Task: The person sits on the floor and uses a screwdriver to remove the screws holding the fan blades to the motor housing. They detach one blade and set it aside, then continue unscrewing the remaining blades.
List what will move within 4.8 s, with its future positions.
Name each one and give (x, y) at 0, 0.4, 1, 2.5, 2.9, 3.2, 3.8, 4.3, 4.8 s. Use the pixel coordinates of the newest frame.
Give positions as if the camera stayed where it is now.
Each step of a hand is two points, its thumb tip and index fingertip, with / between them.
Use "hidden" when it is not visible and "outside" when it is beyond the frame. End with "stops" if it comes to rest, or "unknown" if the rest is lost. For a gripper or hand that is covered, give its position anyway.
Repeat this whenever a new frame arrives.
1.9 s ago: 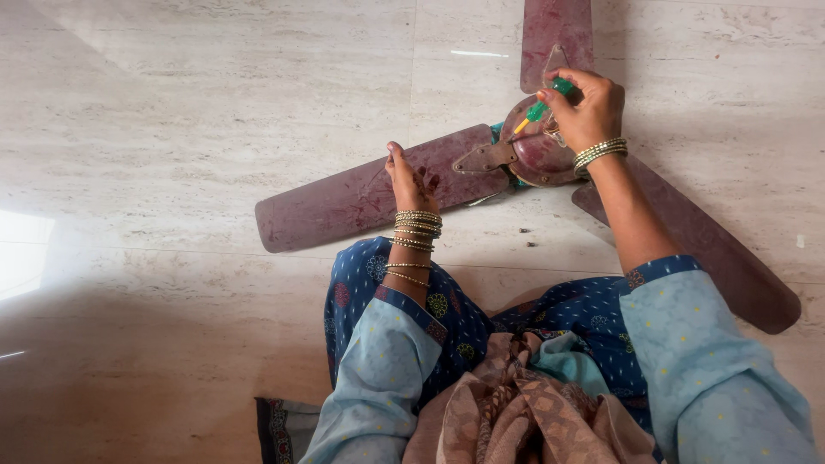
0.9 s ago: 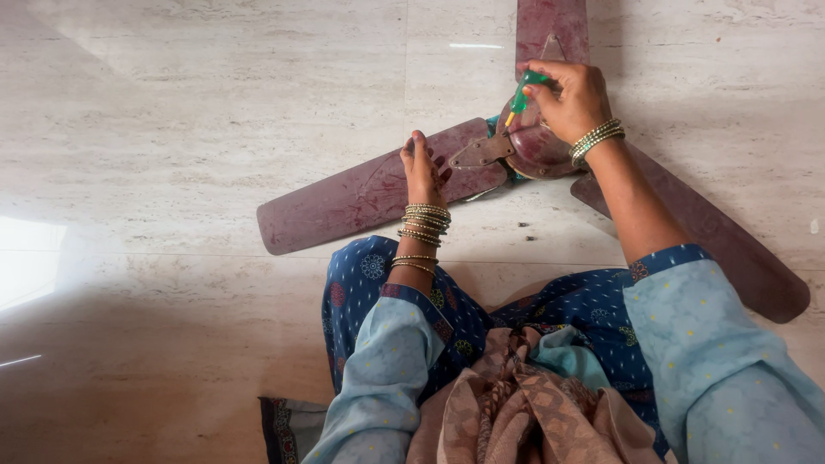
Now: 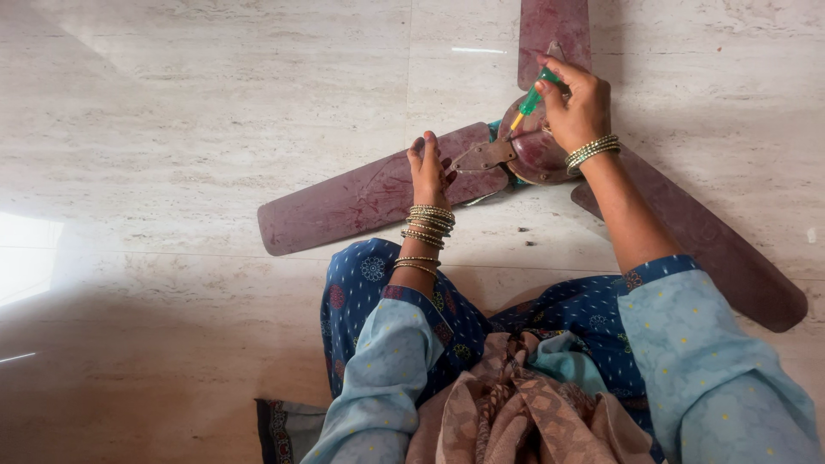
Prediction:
right hand: (538, 83)/(541, 62) (532, 81)/(534, 61) (527, 84)/(541, 62) (537, 82)/(536, 58) (529, 85)/(533, 65) (529, 84)/(540, 64) (527, 82)/(528, 57) (520, 83)/(532, 71) (520, 88)/(531, 75)

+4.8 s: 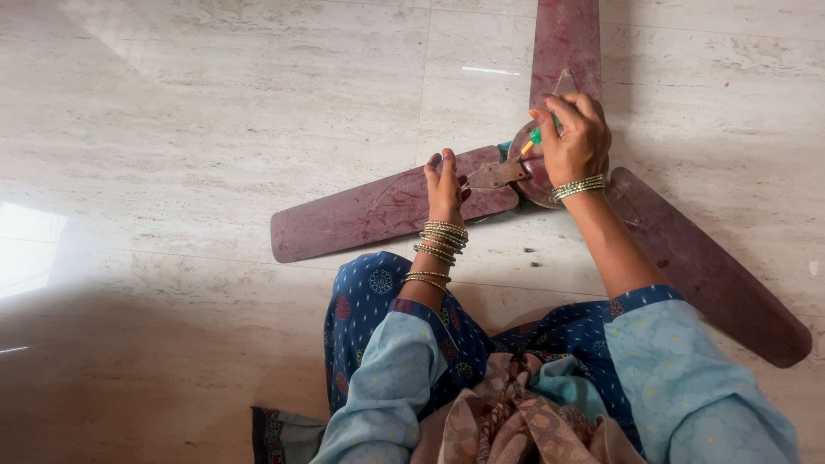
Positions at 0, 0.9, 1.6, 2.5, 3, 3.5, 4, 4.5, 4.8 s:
green-handled screwdriver: (535, 137) (533, 131) (534, 129) (526, 129) (541, 138) (566, 212) (445, 146) (442, 159) (444, 162)
maroon fan blade: (387, 209) (384, 206) (383, 206) (382, 207) (379, 207) (374, 208) stops
left hand: (447, 151)/(438, 155) (448, 147)/(440, 151) (447, 149)/(437, 153) (468, 157)/(463, 160) (471, 159)/(464, 159) (486, 171)/(473, 167) (465, 164)/(460, 163) (460, 161)/(457, 167) (461, 162)/(459, 170)
right hand: (536, 113)/(547, 102) (537, 117)/(549, 96) (552, 114)/(542, 89) (535, 116)/(532, 91) (561, 128)/(562, 110) (606, 225)/(609, 218) (531, 176)/(530, 173) (508, 160)/(502, 164) (507, 160)/(505, 163)

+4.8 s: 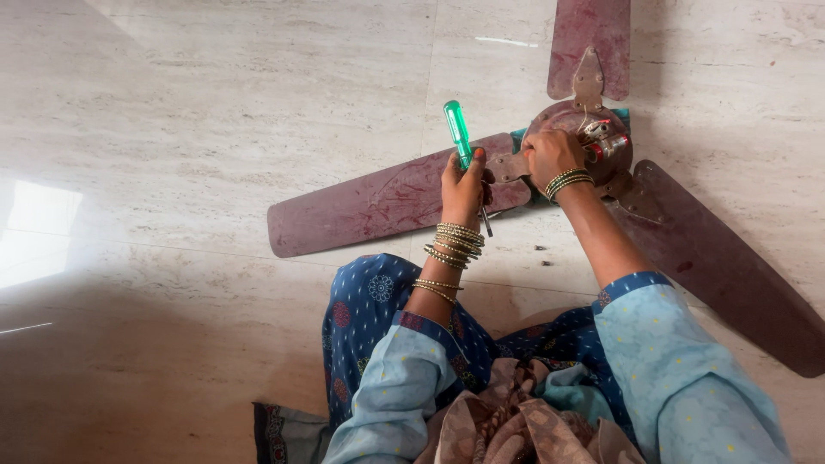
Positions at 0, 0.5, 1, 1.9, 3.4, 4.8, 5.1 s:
green-handled screwdriver: (464, 150) (462, 147) (463, 147) (474, 153) (674, 233) (631, 226) (629, 223)
maroon fan blade: (389, 201) (386, 199) (382, 198) (397, 222) (413, 221) (424, 218) (424, 218)
small metal screw: (523, 151) (516, 152) (518, 145) (536, 219) (565, 244) stops
left hand: (482, 150)/(479, 158) (479, 151)/(477, 158) (481, 150)/(479, 156) (489, 157)/(487, 164) (524, 196)/(508, 181) (556, 209)/(533, 171) (566, 194)/(538, 159)
right hand: (529, 146)/(527, 149) (521, 150)/(526, 151) (521, 145)/(526, 148) (538, 221)/(536, 219) (639, 246)/(641, 232) (622, 223)/(622, 222) (620, 224)/(619, 219)

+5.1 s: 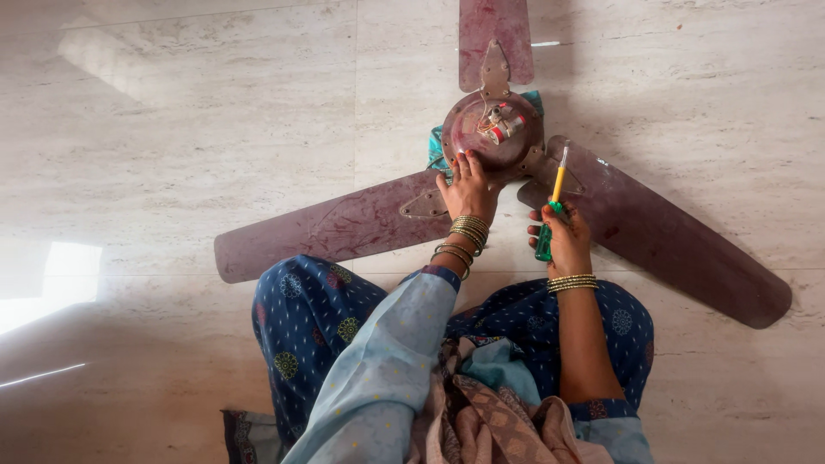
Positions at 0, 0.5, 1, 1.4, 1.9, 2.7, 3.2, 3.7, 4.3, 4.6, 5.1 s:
green-handled screwdriver: (554, 206) (586, 213) (614, 224) (670, 255) (697, 341) (680, 315) (679, 310) (756, 336) (636, 268) (665, 276) (813, 361)
maroon fan blade: (335, 228) (335, 228) (335, 228) (335, 228) (335, 228) (335, 228) (335, 228) (330, 223) (305, 207) (220, 94) (774, 170)
maroon fan blade: (660, 232) (660, 232) (660, 232) (696, 254) (703, 329) (711, 329) (753, 363) stops
left hand: (500, 184)/(465, 152) (487, 182)/(461, 148) (504, 194)/(485, 183) (546, 212)/(545, 209) (572, 254)/(575, 250) (576, 248)/(563, 251) (517, 232)/(500, 224) (388, 215)/(373, 161) (341, 171)/(341, 168) outside/(157, 4) (692, 132)/(680, 124)
right hand: (545, 209)/(546, 203) (572, 208)/(576, 202) (595, 203)/(594, 207) (648, 234)/(654, 228) (672, 334)/(688, 330) (664, 320)/(675, 311) (660, 318)/(671, 309) (727, 307)/(738, 306) (597, 260)/(604, 251) (633, 256)/(638, 251) outside

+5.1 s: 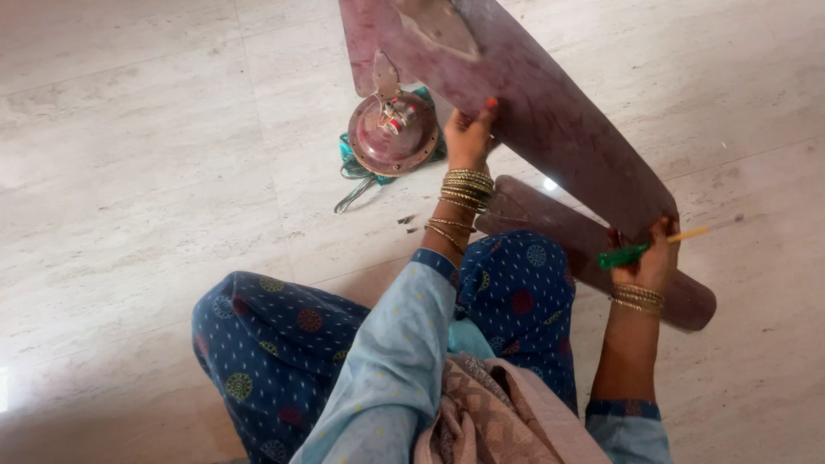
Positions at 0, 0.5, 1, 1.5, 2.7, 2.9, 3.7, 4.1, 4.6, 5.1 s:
green-handled screwdriver: (647, 247) (650, 349) (644, 366) (683, 390) (450, 211) (443, 210) (439, 190) (412, 160) (401, 182) (401, 196)
maroon fan blade: (548, 110) (571, 242) (565, 262) (531, 251) stops
maroon fan motor housing with attached blade: (393, 133) (393, 133) (393, 133) (375, 150) (361, 155) (363, 156) (361, 144) (357, 148) (348, 155) (333, 171)
teal folded cloth: (353, 160) (353, 160) (353, 160) (353, 160) (394, 184) (396, 183) (391, 177) (375, 188) (353, 198) (349, 213)
left hand: (493, 100)/(486, 97) (505, 224)/(507, 217) (491, 223)/(487, 225) (411, 188)/(394, 170) (346, 170)/(347, 189) (353, 169)/(349, 186) (344, 173)/(342, 180) (373, 199)/(359, 197) (339, 211)/(337, 210) (311, 216)/(308, 215)
right hand: (662, 221)/(665, 214) (649, 327)/(646, 324) (641, 348)/(651, 346) (682, 366)/(679, 364) (442, 204)/(442, 198) (437, 202)/(435, 199) (424, 186)/(425, 185) (397, 155)/(403, 148) (381, 177)/(396, 170) (400, 200)/(395, 183)

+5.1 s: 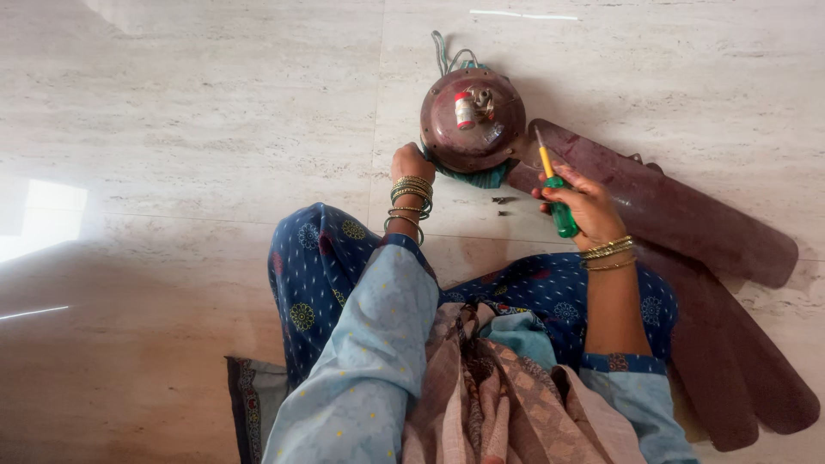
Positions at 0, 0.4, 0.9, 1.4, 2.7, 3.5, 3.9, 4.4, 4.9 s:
green-handled screwdriver: (554, 184) (569, 192) (581, 178) (562, 156) (539, 142) (454, 152) (335, 142) (299, 129) (296, 162)
left hand: (425, 160)/(422, 158) (448, 198)/(437, 187) (467, 216)/(466, 157) (470, 224)/(465, 159) (470, 223)/(464, 159) (472, 219)/(464, 160) (478, 216)/(467, 157) (342, 136)/(332, 127) (335, 120)/(330, 116)
right hand: (549, 187)/(548, 165) (561, 203)/(563, 174) (589, 169)/(602, 163) (573, 151)/(594, 136) (544, 128)/(558, 106) (530, 136)/(537, 137) (488, 162)/(491, 156) (492, 165)/(490, 157) (498, 172)/(497, 165)

